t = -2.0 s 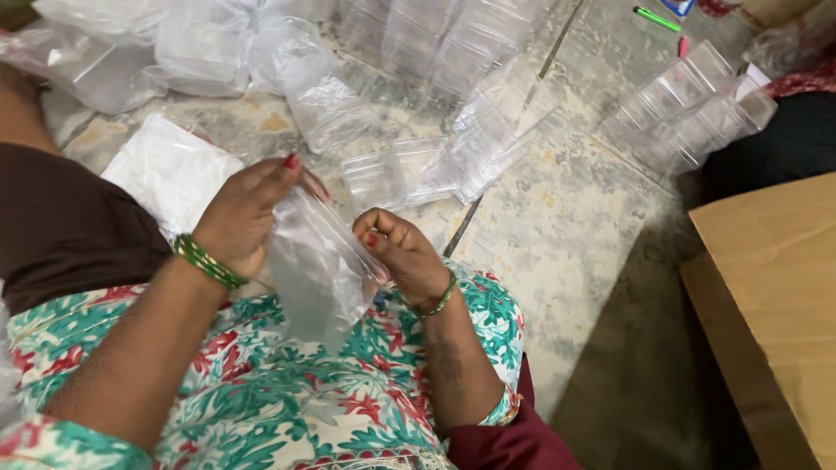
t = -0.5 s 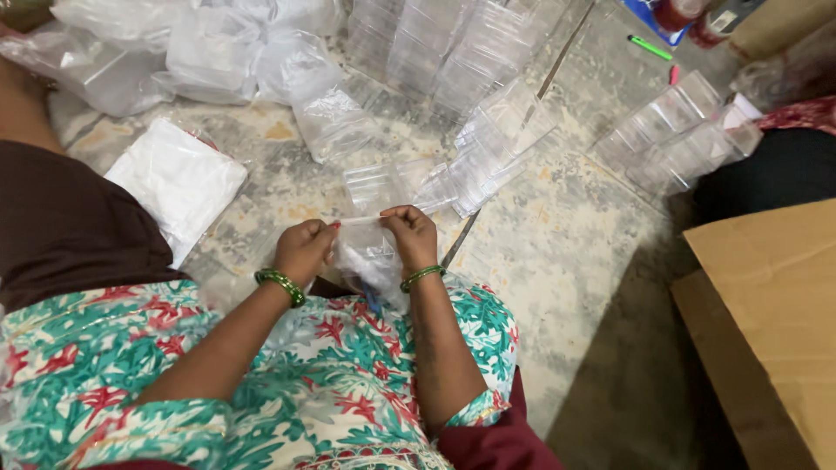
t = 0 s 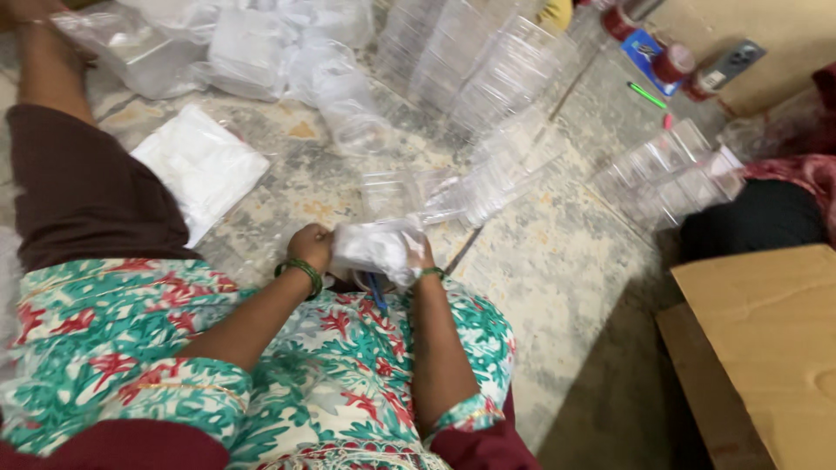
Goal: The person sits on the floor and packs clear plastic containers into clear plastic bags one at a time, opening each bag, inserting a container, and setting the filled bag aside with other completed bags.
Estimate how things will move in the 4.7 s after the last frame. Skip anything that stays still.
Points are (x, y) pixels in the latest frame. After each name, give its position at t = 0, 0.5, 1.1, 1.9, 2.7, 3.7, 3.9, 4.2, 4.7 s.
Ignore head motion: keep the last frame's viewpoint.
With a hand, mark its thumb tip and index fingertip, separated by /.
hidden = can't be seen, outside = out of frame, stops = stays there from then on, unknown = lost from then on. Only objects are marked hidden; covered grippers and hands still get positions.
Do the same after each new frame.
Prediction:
clear plastic bag: (376, 251) (331, 348) (189, 352) hidden hidden hidden hidden hidden hidden
clear plastic container: (376, 248) (329, 358) (170, 376) hidden hidden hidden hidden hidden hidden
clear plastic bag: hidden hidden hidden hidden (311, 265) (281, 301) (280, 310) (291, 304) (293, 292)
clear plastic container: (432, 195) (432, 195) (432, 195) (432, 195) (428, 190) (309, 203) stops
left hand: (341, 221)/(335, 227) (392, 238)/(380, 234) (158, 349)/(142, 340) (10, 368)/outside (363, 184)/(330, 170) (242, 227)/(265, 189) (291, 255)/(278, 200) (295, 264)/(294, 223) (292, 259)/(282, 219)
right hand: (391, 225)/(390, 220) (380, 349)/(316, 297) (305, 321)/(282, 263) (429, 210)/(451, 204) (435, 190)/(447, 200) (336, 279)/(317, 247) (335, 267)/(336, 264) (346, 250)/(351, 260) (346, 245)/(336, 233)

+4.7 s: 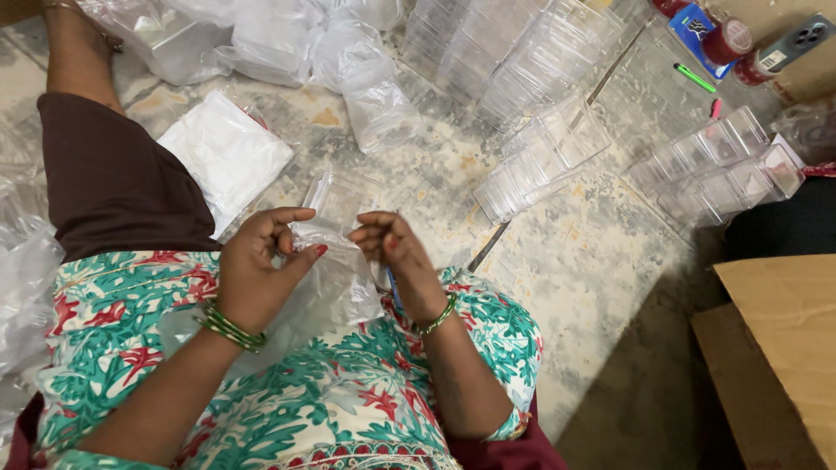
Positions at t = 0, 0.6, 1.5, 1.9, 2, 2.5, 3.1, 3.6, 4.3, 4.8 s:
clear plastic bag: (320, 287) (322, 284) (313, 310) (328, 270) (328, 269) (310, 282) (372, 301) (390, 266) (387, 223) (319, 282)
clear plastic container: hidden hidden hidden hidden hidden hidden hidden (333, 250) (333, 250) (313, 265)
left hand: (320, 253)/(311, 212) (332, 260)/(317, 222) (312, 241)/(313, 245) (314, 240)/(320, 248) (312, 242)/(320, 245) (286, 231)/(297, 257) (341, 220)/(355, 220) (314, 215)/(316, 220) (345, 166)/(333, 170) (260, 232)/(256, 230)
right hand: (373, 240)/(364, 227) (370, 236)/(369, 225) (363, 239)/(366, 251) (371, 238)/(358, 252) (372, 234)/(359, 250) (338, 290)/(345, 292) (405, 225)/(396, 224) (421, 221)/(396, 213) (379, 192)/(377, 176) (326, 234)/(325, 218)

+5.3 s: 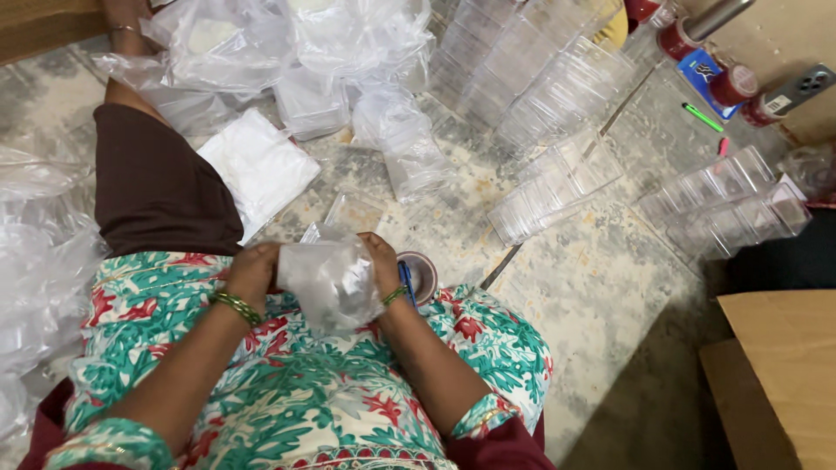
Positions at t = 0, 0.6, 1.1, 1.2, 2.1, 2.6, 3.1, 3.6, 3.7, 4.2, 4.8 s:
clear plastic bag: (329, 283) (324, 347) (279, 332) (297, 297) outside outside outside hidden hidden hidden hidden
clear plastic container: (329, 281) (317, 351) (267, 343) (290, 305) outside outside outside hidden hidden hidden hidden
left hand: (289, 240)/(299, 242) (322, 237)/(319, 264) (295, 254)/(290, 250) (287, 270)/(273, 253) outside (7, 423)/outside (139, 264)/(96, 224) (269, 188)/(273, 180) (254, 181)/(256, 174) (263, 182)/(256, 174) (262, 185)/(255, 181)
right hand: (356, 237)/(350, 237) (359, 282)/(337, 273) (355, 298)/(337, 269) (354, 275)/(347, 248) (140, 147)/(155, 119) (64, 178)/(100, 176) (404, 241)/(398, 235) (393, 244)/(393, 237) stops

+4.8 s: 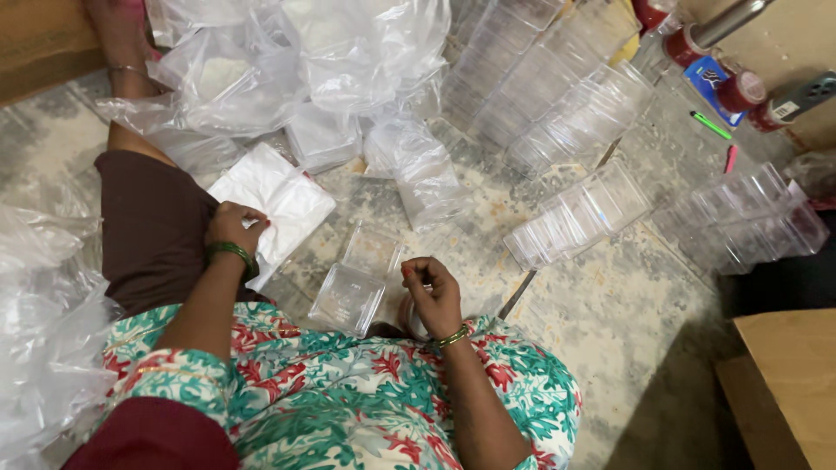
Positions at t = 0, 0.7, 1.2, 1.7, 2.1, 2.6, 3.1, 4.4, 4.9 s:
clear plastic bag: (272, 209) (272, 206) (260, 206) (296, 206) (366, 293) (370, 298) (361, 302) (369, 306) (380, 313)
left hand: (274, 215)/(266, 211) (264, 202)/(258, 202) (206, 208)/(198, 211) (272, 194)/(275, 192) (350, 259)/(359, 266) (371, 286)/(362, 270) (375, 280)/(361, 254) (350, 268)/(344, 272) (404, 337)/(380, 289)
right hand: (407, 272)/(406, 268) (402, 276)/(401, 270) (406, 267)/(405, 261) (402, 262)/(401, 256) (404, 301)/(401, 248) (410, 270)/(411, 269) (398, 277)/(402, 275) stops

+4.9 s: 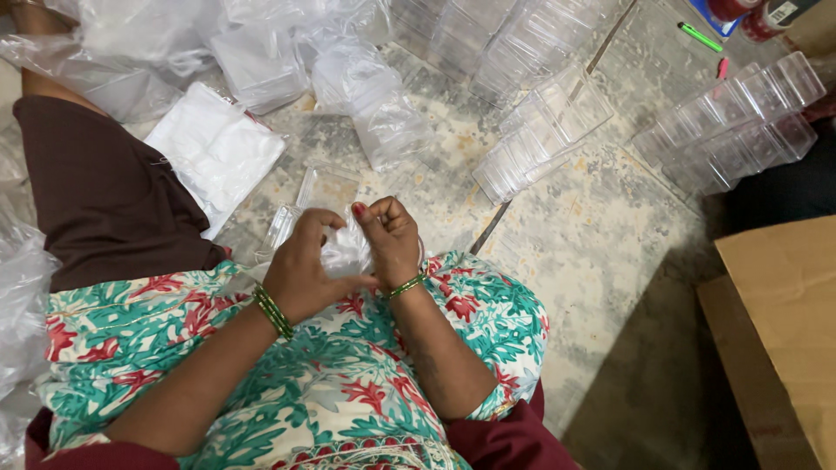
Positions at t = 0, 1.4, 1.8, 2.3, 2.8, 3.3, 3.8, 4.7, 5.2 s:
clear plastic bag: (340, 251) (331, 244) (333, 238) (328, 243) (328, 255) (328, 255) (327, 277) (299, 279) (295, 260)
left hand: (364, 271)/(335, 225) (316, 213)/(321, 212) (307, 212)/(323, 210) (302, 217)/(314, 213) (317, 221)/(315, 224) (329, 226)/(330, 215) (336, 236)/(341, 229) (290, 237)/(297, 236) (276, 255)/(274, 252)
right hand: (359, 209)/(366, 215) (355, 214)/(363, 200) (363, 210)/(358, 196) (351, 216)/(350, 206) (346, 220)/(345, 234) (352, 214)/(356, 225) (354, 216)/(359, 227) (332, 252)/(331, 252) (368, 232)/(365, 228)

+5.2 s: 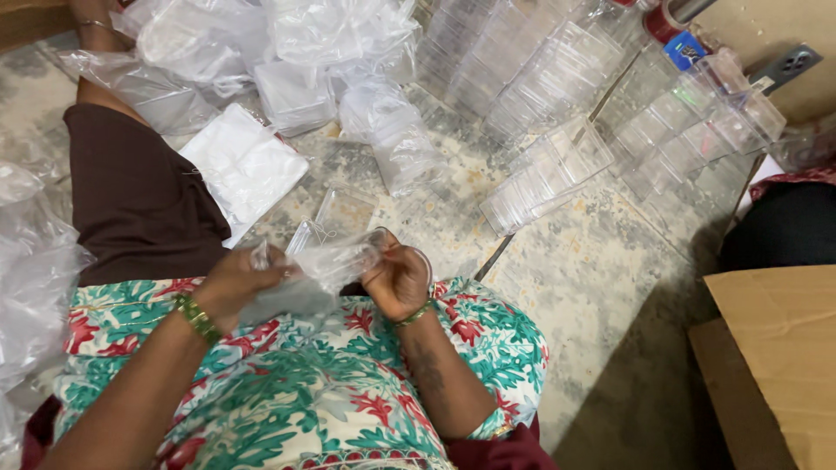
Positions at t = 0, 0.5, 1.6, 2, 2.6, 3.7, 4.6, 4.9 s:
clear plastic bag: (307, 277) (280, 326) (288, 337) (336, 264) (337, 276) (327, 362) (124, 420) outside
clear plastic container: (311, 243) (311, 243) (311, 243) (311, 243) (328, 257) (311, 360) (88, 431) outside
left hand: (288, 271)/(286, 268) (280, 320)/(278, 318) (284, 266)/(287, 265) (309, 232)/(293, 232) (306, 223)/(294, 227) (353, 265)/(344, 273) (86, 436)/outside outside
right hand: (381, 254)/(378, 250) (327, 263)/(324, 246) (370, 249)/(367, 269) (366, 235)/(370, 235) (357, 230)/(357, 223) (349, 331)/(317, 312) (323, 296)/(311, 279) (336, 270)/(330, 264)

